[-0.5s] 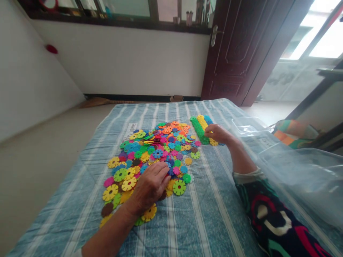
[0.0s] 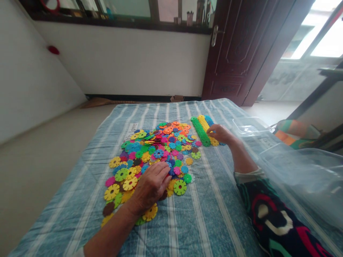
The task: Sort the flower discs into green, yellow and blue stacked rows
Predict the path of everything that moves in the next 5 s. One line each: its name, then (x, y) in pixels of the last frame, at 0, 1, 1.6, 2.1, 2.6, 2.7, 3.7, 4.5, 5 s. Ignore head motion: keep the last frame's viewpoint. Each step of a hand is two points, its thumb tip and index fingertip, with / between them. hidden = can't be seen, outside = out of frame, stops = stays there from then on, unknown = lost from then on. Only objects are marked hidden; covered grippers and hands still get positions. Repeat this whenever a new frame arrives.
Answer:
left hand: (169, 175)/(172, 170) (170, 180)/(172, 179) (161, 170)/(165, 169) (155, 168)/(164, 163) (153, 169)/(162, 162) (153, 168)/(161, 162) (155, 171)/(163, 164) (159, 175)/(168, 167) (156, 172)/(164, 164)
right hand: (209, 135)/(206, 135) (184, 161)/(182, 158) (178, 197)/(177, 185) (173, 195)/(174, 181) (170, 192)/(174, 180) (170, 192)/(174, 180) (168, 191)/(175, 182) (171, 192)/(174, 183) (172, 193)/(174, 184)

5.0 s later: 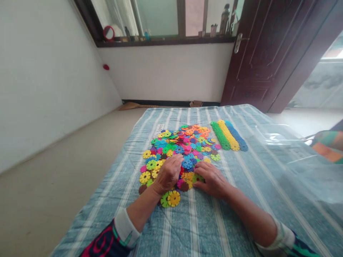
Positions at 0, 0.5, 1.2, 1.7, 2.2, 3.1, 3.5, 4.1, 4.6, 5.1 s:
yellow flower disc: hidden hidden hidden hidden hidden (178, 156) (172, 141) (174, 141) (174, 140) (173, 136)
left hand: (179, 164)/(186, 159) (182, 161)/(186, 155) (190, 171)/(192, 167) (175, 156)/(178, 158) (177, 158)/(176, 152) (176, 157)/(179, 157) (168, 145)/(172, 143) (171, 141)/(172, 145) stops
right hand: (192, 185)/(195, 178) (192, 184)/(193, 179) (193, 184)/(192, 177) (193, 184)/(193, 178) (190, 182)/(192, 175) (191, 184)/(192, 177) (191, 183)/(192, 178) (190, 180)/(190, 174) (184, 175)/(187, 168) (191, 168)/(188, 162)

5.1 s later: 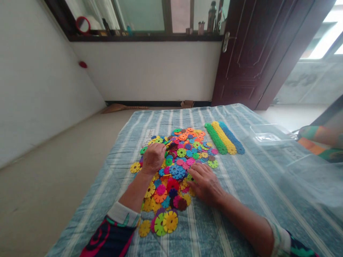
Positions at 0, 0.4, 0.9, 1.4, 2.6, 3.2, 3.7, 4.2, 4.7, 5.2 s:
blue flower disc: (180, 173) (180, 173) (177, 167) (235, 142) (241, 150) (242, 151) (242, 151) (242, 151) hidden hidden
blue flower disc: hidden hidden hidden (182, 178) (182, 178) (182, 178) (182, 176) (213, 146) (242, 148) (242, 151)
right hand: (189, 180)/(185, 173) (174, 181)/(175, 171) (174, 174)/(175, 179) (233, 142)/(230, 143) (240, 152)/(242, 147) (183, 188)/(183, 179) (184, 178)/(184, 184) (215, 146)/(212, 150) (244, 143)/(240, 147) (242, 150)/(243, 145)

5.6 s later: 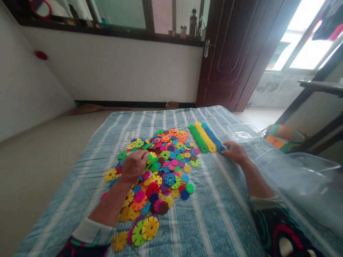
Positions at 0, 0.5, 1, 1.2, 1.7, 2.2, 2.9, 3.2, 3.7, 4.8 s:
blue flower disc: (170, 179) (170, 179) (170, 179) (169, 179) (223, 149) (224, 152) stops
right hand: (223, 151)/(222, 145) (214, 148)/(212, 145) (168, 186)/(170, 178) (167, 184)/(168, 181) (224, 146)/(221, 148) (226, 147)/(224, 145) (192, 162)/(192, 164) (185, 167)/(184, 170) (174, 188)/(175, 182) (166, 225)/(156, 236)

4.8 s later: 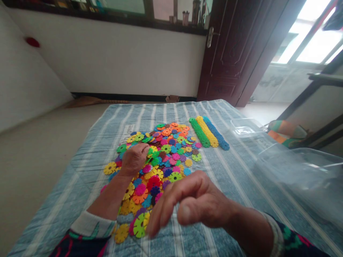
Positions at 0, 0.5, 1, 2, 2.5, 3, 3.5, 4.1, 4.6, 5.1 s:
yellow flower disc: hidden hidden hidden (148, 150) (149, 147) (173, 154) (215, 143) stops
yellow flower disc: hidden hidden hidden hidden hidden hidden (155, 159) (155, 159) (155, 160) (171, 157)
left hand: (147, 147)/(149, 149) (147, 145)/(147, 146) (147, 147)/(149, 148) (145, 150)/(148, 150) (147, 149)/(149, 147) (169, 155)/(170, 154) (151, 152)/(151, 154) (144, 157)/(143, 159) (156, 164)/(155, 162) (168, 157)/(168, 162)

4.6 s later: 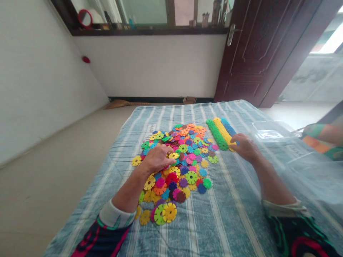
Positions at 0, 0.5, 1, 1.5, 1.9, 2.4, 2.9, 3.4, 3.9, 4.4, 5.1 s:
yellow flower disc: (174, 156) (189, 154) (233, 146) (233, 147) (232, 146) (233, 147) (235, 148) hidden hidden hidden hidden
yellow flower disc: (137, 161) (137, 161) (137, 161) (137, 161) (137, 161) (135, 163) (182, 154) (225, 146) (233, 148) stops
left hand: (174, 160)/(173, 158) (185, 155)/(185, 159) (182, 149)/(181, 155) (164, 145)/(162, 148) (136, 159)/(135, 158) (134, 164)/(132, 162) (178, 155)/(176, 158) (179, 153)/(177, 157) (177, 153)/(173, 156) stops
right hand: (230, 145)/(230, 144) (194, 157)/(192, 153) (235, 143)/(233, 146) (239, 144)/(235, 144) (230, 146)/(226, 144) (221, 147)/(219, 148) (192, 158)/(190, 156) (230, 145)/(228, 150) (238, 147)/(236, 147) (233, 153)/(235, 147) (233, 151)/(234, 144)

